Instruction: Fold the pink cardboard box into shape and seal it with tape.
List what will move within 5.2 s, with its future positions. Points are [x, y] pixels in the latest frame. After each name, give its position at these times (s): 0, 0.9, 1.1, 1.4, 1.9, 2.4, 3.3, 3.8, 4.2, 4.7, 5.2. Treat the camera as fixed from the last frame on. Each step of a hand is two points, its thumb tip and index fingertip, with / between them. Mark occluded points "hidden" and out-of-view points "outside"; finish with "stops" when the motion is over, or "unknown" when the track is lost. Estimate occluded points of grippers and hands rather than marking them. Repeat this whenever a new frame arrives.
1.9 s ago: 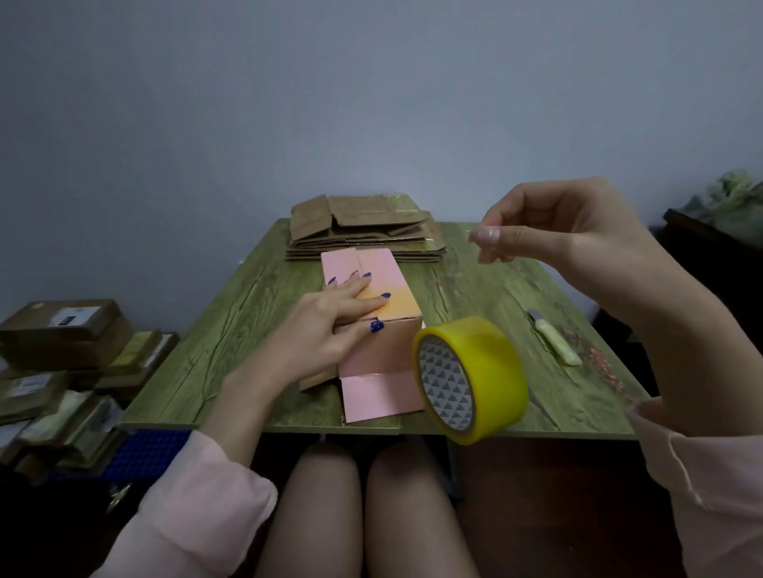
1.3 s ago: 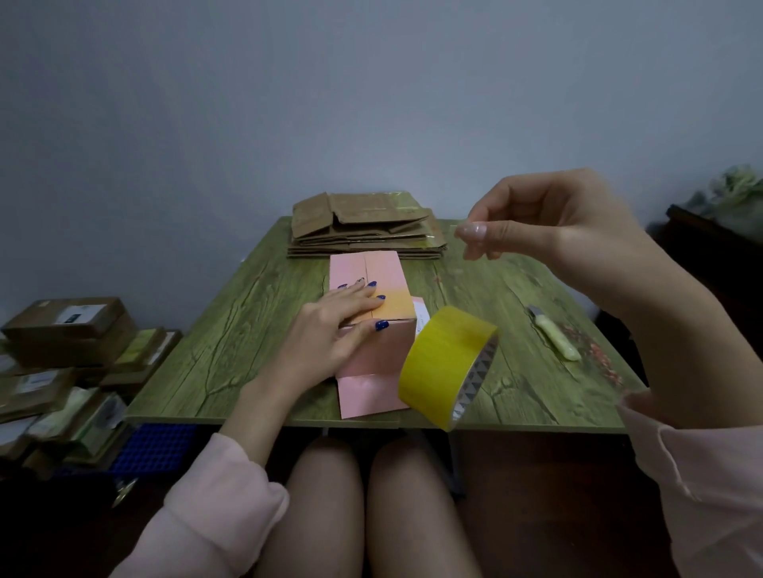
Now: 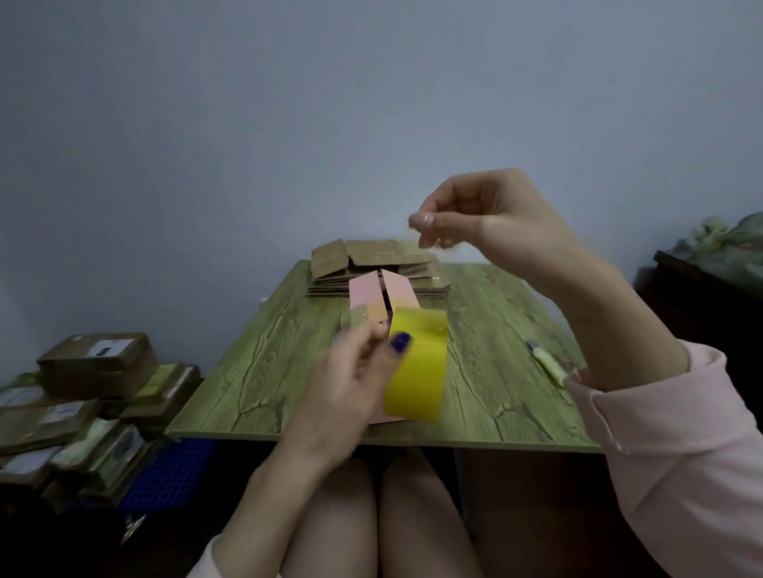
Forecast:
pink cardboard box: [379, 312] [379, 312] [379, 312] [379, 312] [379, 312] [379, 312] [382, 328] [381, 328] [376, 321] stops
yellow tape roll: [415, 364] [416, 432] [406, 452] [398, 448] [396, 413] [389, 403] [388, 395] [390, 401] [393, 407] [397, 416] [391, 402]
left hand: [414, 343]/[416, 349] [449, 438]/[444, 428] [433, 419]/[432, 436] [414, 407]/[425, 427] [413, 375]/[418, 399] [369, 357]/[367, 402] [384, 334]/[389, 328] [371, 323]/[390, 330] [361, 302]/[391, 328] stops
right hand: [407, 221]/[417, 229] [404, 206]/[410, 213] [407, 206]/[411, 214] [394, 168]/[398, 177] [390, 139]/[397, 147] [390, 145]/[398, 153] [392, 155]/[398, 161] [387, 170]/[393, 176] [382, 196]/[389, 202] [375, 236]/[382, 240] [390, 194]/[395, 201]

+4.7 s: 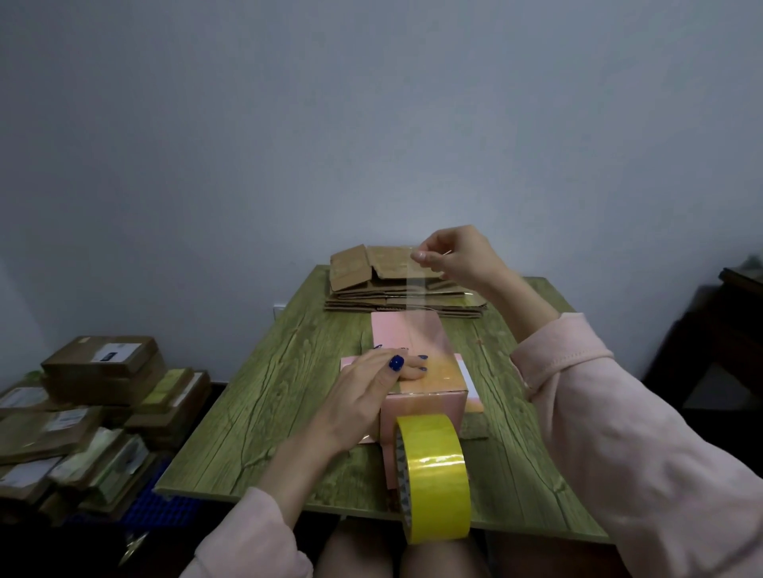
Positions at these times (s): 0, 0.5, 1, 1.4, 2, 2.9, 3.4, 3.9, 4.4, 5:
yellow tape roll: [432, 478] [437, 475] [467, 527] [474, 530] [463, 493] [446, 461] stops
left hand: [397, 351]/[428, 371] [398, 353]/[428, 371] [425, 398]/[432, 374] [428, 404]/[427, 374] [432, 395]/[431, 374] [430, 396]/[397, 322] [433, 394]/[414, 312] [434, 395]/[413, 318] [438, 391]/[403, 315] [430, 388]/[408, 333]
right hand: [409, 253]/[417, 258] [434, 206]/[441, 215] [428, 180]/[438, 190] [429, 178]/[437, 188] [423, 185]/[432, 194] [400, 273]/[410, 283] [391, 286]/[402, 293] [405, 263]/[410, 276] [412, 262]/[418, 274] [403, 271]/[413, 282]

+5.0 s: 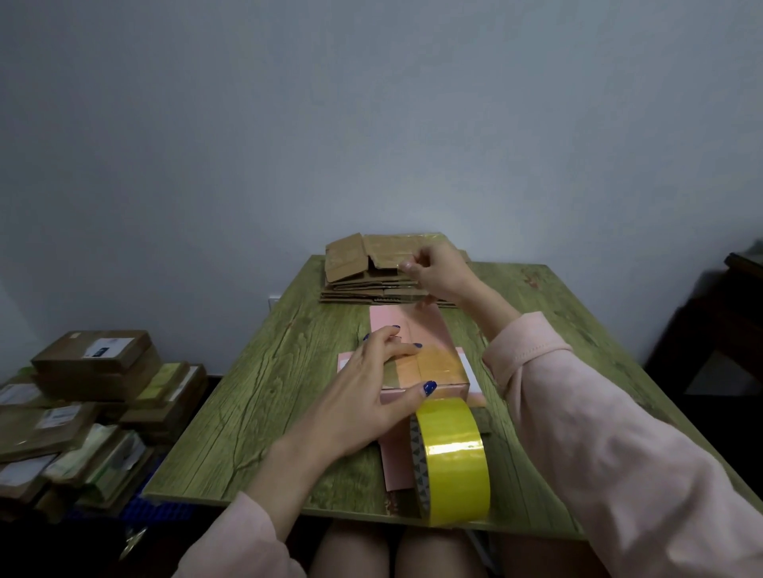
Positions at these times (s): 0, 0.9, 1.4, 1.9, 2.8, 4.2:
left hand: [432, 386]/[407, 326] [429, 386]/[407, 332] [437, 389]/[395, 326] [432, 386]/[437, 336] [423, 378]/[439, 352] [411, 347]/[422, 327]
right hand: [400, 261]/[412, 272] [393, 283]/[397, 282] [392, 287]/[395, 287] [390, 288]/[394, 286] [398, 311]/[404, 330] [421, 310]/[407, 289]

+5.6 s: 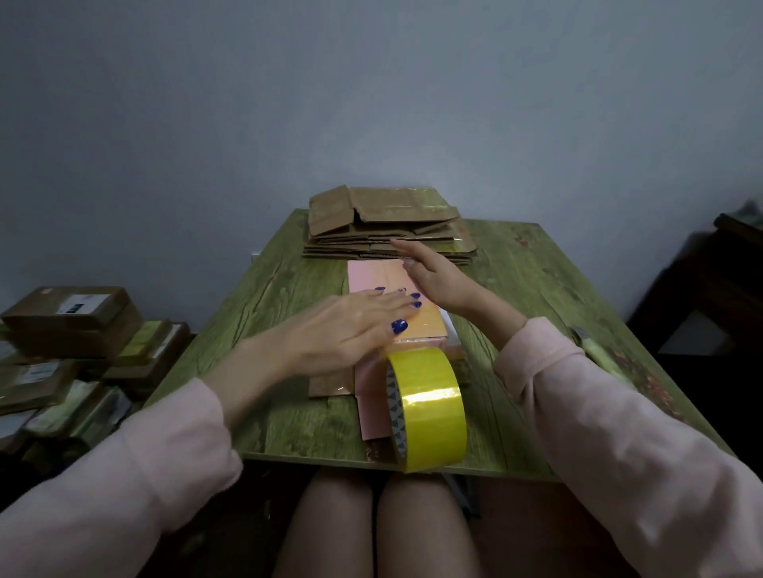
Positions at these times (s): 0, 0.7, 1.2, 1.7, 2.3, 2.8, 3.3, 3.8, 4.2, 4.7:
pink cardboard box: [397, 327] [393, 328] [392, 325] [417, 318] [418, 326] [425, 320] [426, 315] [426, 315] [413, 327] [416, 324]
yellow tape roll: [426, 409] [426, 409] [426, 409] [407, 392] [401, 407] [402, 421] [401, 410] [399, 407] [403, 430] [404, 436]
pale green utility knife: [601, 356] hidden hidden hidden hidden hidden [609, 360] [469, 265] [412, 302] [413, 312]
left hand: [401, 324]/[418, 299] [400, 335]/[426, 318] [400, 326]/[428, 322] [404, 325]/[392, 326] [437, 362]/[420, 369] [444, 354]/[425, 376] [435, 369]/[400, 365] [426, 369]/[384, 356] [444, 385]/[407, 381] [443, 386]/[415, 367]
right hand: [407, 260]/[393, 241] [387, 264]/[376, 257] [363, 251]/[391, 265] [412, 272]/[413, 258] [393, 287]/[403, 259] [418, 264]/[414, 249] [591, 343]/[618, 350] [457, 262]/[465, 276] [405, 296]/[429, 306] [411, 312]/[441, 321]

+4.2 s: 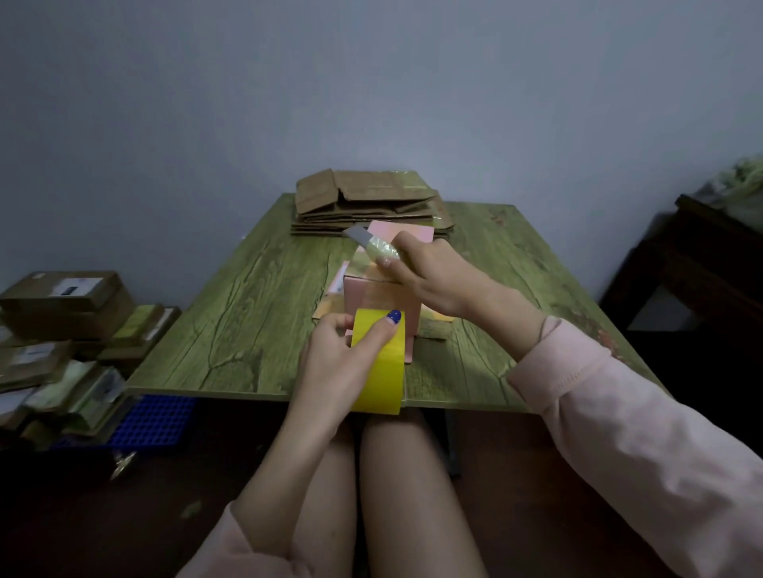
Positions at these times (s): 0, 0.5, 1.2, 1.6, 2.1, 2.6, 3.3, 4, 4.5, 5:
yellow tape roll: [377, 361] [378, 369] [378, 372] [378, 379] [376, 378] [373, 378] [377, 378] [377, 384] stops
pale green utility knife: [381, 250] [384, 261] [405, 284] [403, 283] [401, 292] [436, 320] [518, 329] stops
left hand: [407, 314]/[380, 323] [407, 316]/[388, 314] [394, 325]/[385, 318] [398, 327]/[391, 324] [393, 325]/[393, 328] [393, 325]/[393, 327] [397, 328]/[392, 326] [396, 335]/[391, 328] [402, 338]/[394, 329] [396, 345]/[391, 333]
right hand: [380, 253]/[401, 263] [385, 266]/[412, 275] [408, 287]/[431, 282] [405, 285]/[433, 273] [395, 296]/[425, 286] [422, 333]/[410, 290] [497, 311]/[495, 306] [374, 282]/[366, 269] [374, 284]/[369, 268] [371, 304]/[368, 270]

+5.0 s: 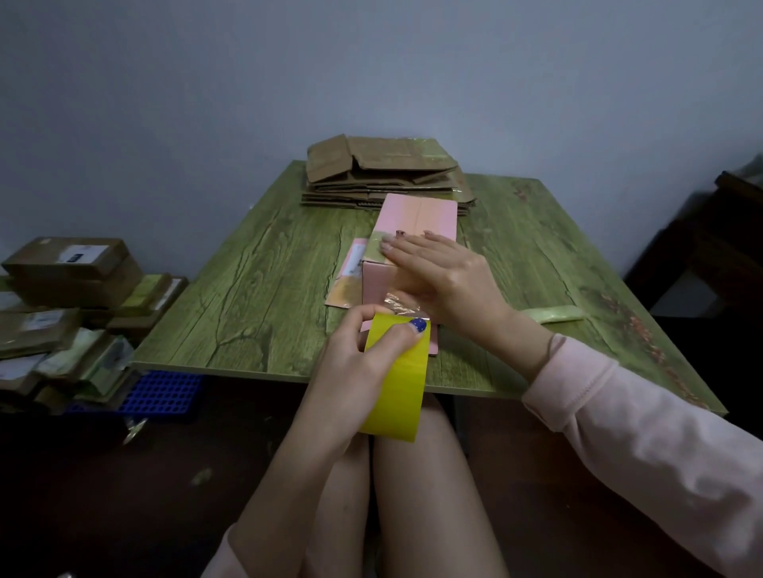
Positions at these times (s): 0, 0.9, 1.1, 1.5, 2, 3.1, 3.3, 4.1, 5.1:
pink cardboard box: [408, 259] [408, 259] [407, 259] [409, 255] [437, 179] [538, 179] [522, 181] [546, 161] [546, 161]
yellow tape roll: [396, 377] [391, 379] [389, 377] [360, 369] [306, 349] [374, 255] [370, 255] [390, 312] [401, 317]
left hand: [421, 330]/[413, 316] [415, 333]/[408, 317] [413, 330]/[407, 316] [373, 319]/[377, 303] [308, 287]/[318, 282] [383, 225]/[379, 209] [378, 229]/[373, 209] [415, 293]/[391, 252] [432, 290]/[375, 237]
right hand: [389, 282]/[387, 245] [394, 299]/[386, 247] [382, 268]/[385, 247] [355, 236]/[387, 220] [470, 103]/[464, 122] [590, 158]/[578, 172] [568, 153]/[575, 166] [386, 253]/[389, 250] [402, 221]/[414, 222]

